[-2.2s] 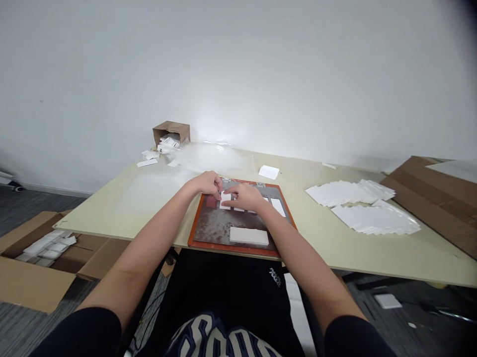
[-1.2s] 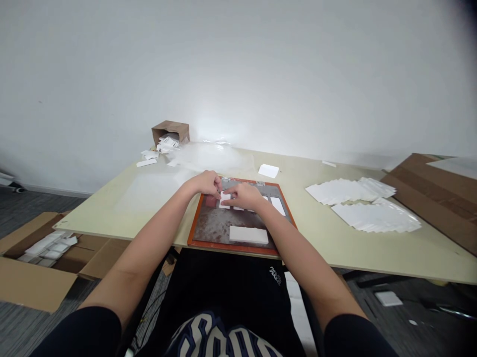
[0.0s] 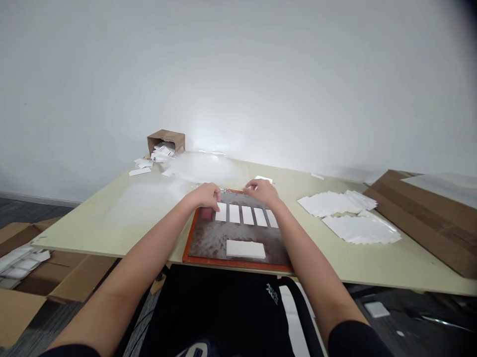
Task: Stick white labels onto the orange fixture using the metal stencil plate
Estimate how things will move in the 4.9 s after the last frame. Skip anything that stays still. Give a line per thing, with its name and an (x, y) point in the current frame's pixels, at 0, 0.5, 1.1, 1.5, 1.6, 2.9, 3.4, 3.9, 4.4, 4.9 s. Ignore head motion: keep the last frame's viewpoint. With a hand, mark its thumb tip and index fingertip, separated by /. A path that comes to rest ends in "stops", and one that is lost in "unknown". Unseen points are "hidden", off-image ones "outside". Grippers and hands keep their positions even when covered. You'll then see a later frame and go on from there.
white label: hidden (256, 182) (257, 180) (231, 176) (221, 185) (209, 207) stops
left hand: (219, 212)/(218, 203) (216, 212)/(219, 202) (221, 203)/(220, 194) (211, 183)/(208, 183) (208, 181)/(206, 182) (213, 193)/(208, 195) (211, 198)/(207, 197) (207, 201)/(206, 199) stops
right hand: (245, 190)/(246, 190) (260, 184)/(254, 180) (261, 180)/(261, 182) (238, 169)/(239, 170) (226, 177)/(228, 178) (211, 199)/(216, 198) stops

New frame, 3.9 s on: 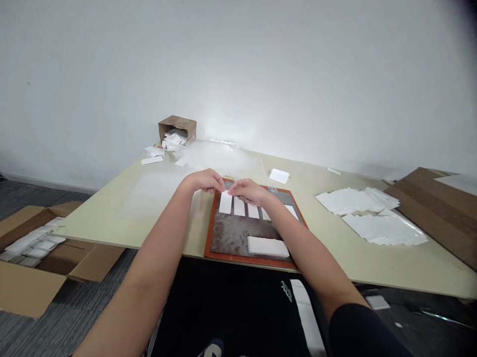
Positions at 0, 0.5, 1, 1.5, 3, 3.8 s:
right hand: (227, 194)/(231, 192) (227, 194)/(231, 192) (226, 195)/(231, 192) (227, 194)/(231, 193) (227, 203)/(230, 197) (273, 254)/(265, 239)

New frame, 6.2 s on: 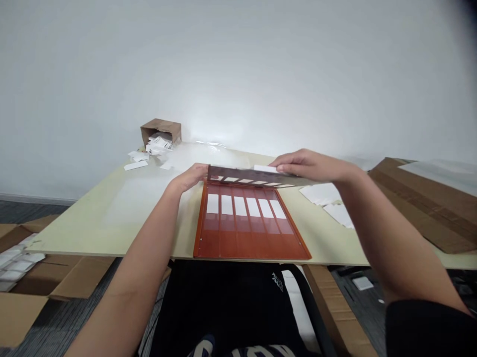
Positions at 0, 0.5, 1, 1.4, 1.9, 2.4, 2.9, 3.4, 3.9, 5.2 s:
metal stencil plate: (255, 177) (254, 151) (244, 152) (238, 157) (242, 161) stops
left hand: (215, 168)/(220, 176) (210, 158)/(211, 162) (214, 177)/(214, 163) (213, 180)/(216, 170) (199, 155)/(194, 140) (168, 113)/(187, 114) (206, 217)/(210, 219) (211, 226)/(207, 204) (213, 204)/(215, 191) (214, 212)/(209, 204)
right hand: (277, 175)/(267, 180) (269, 124)/(278, 132) (249, 122)/(257, 131) (243, 130)/(250, 139) (209, 129)/(211, 131) (171, 142)/(152, 125) (212, 200)/(213, 204) (212, 206)/(214, 209) (210, 206)/(215, 210) (213, 201)/(214, 205)

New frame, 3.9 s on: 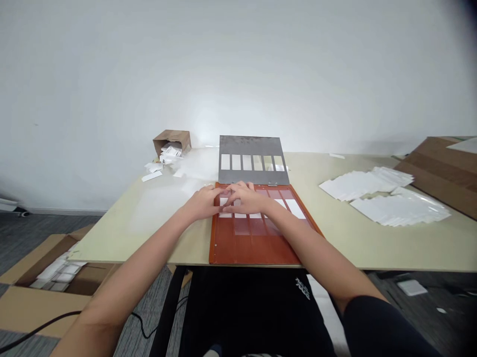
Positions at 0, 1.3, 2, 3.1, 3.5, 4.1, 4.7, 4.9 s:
white label: (225, 208) (225, 210) (225, 210) (224, 212) (225, 232) stops
left hand: (225, 208)/(227, 194) (227, 216)/(222, 207) (227, 216)/(223, 206) (245, 239)/(236, 230) (245, 280)/(240, 249) (245, 276)/(235, 248) (247, 277)/(235, 249) (247, 280)/(235, 249)
right hand: (222, 210)/(228, 214) (225, 204)/(226, 209) (225, 205)/(227, 207) (225, 209)/(226, 212) (226, 229)/(228, 235) (230, 215)/(229, 218) (227, 226)/(227, 235) (227, 228)/(226, 238)

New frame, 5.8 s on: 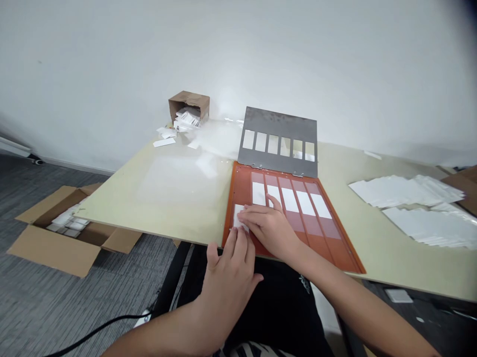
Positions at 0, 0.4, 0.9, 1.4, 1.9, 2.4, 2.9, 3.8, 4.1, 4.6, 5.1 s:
white label: (239, 216) (239, 217) (240, 215) (241, 217) (239, 216) (239, 214) (363, 190) hidden hidden hidden hidden
left hand: (257, 267)/(249, 238) (257, 268)/(250, 238) (255, 270)/(251, 237) (255, 267)/(249, 236) (255, 264)/(250, 234) (245, 261)/(256, 237) (259, 261)/(268, 233) (285, 257)/(272, 227) (290, 258)/(272, 225) (297, 249)/(272, 214) (266, 217)/(260, 196)
right hand: (247, 215)/(238, 224) (250, 219)/(240, 226) (251, 225)/(231, 220) (272, 221)/(247, 227) (242, 210)/(246, 207) (240, 213)/(242, 203) (367, 183)/(366, 180) (269, 193)/(265, 195) (266, 195)/(262, 201) (276, 196)/(261, 200) (273, 199)/(261, 197)

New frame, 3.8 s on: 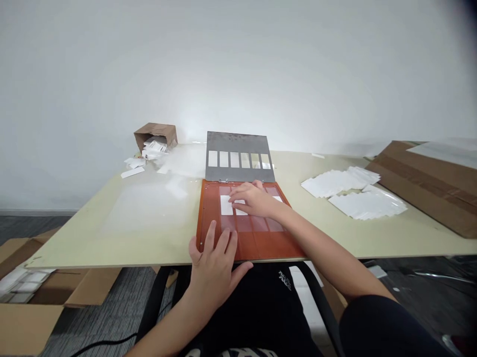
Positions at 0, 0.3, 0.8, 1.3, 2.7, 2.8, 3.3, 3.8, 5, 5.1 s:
white label: (227, 205) (226, 205) (226, 205) (226, 205) (226, 204) (226, 205) (226, 204) (225, 204) (226, 213) (227, 219)
left hand: (250, 258)/(237, 234) (253, 258)/(237, 232) (258, 249)/(238, 222) (233, 226)/(227, 208) (225, 212)/(215, 193) (224, 210)/(216, 195) (224, 210)/(213, 192) (247, 234)/(236, 215) (254, 248)/(239, 228) (256, 257)/(239, 233)
right hand: (233, 205)/(231, 206) (232, 207)/(230, 212) (240, 206)/(228, 212) (237, 209)/(228, 209) (230, 208)/(232, 210) (230, 205)/(234, 211) (234, 203)/(232, 208) (231, 203)/(232, 206) (229, 208)/(229, 213) (230, 213)/(230, 219)

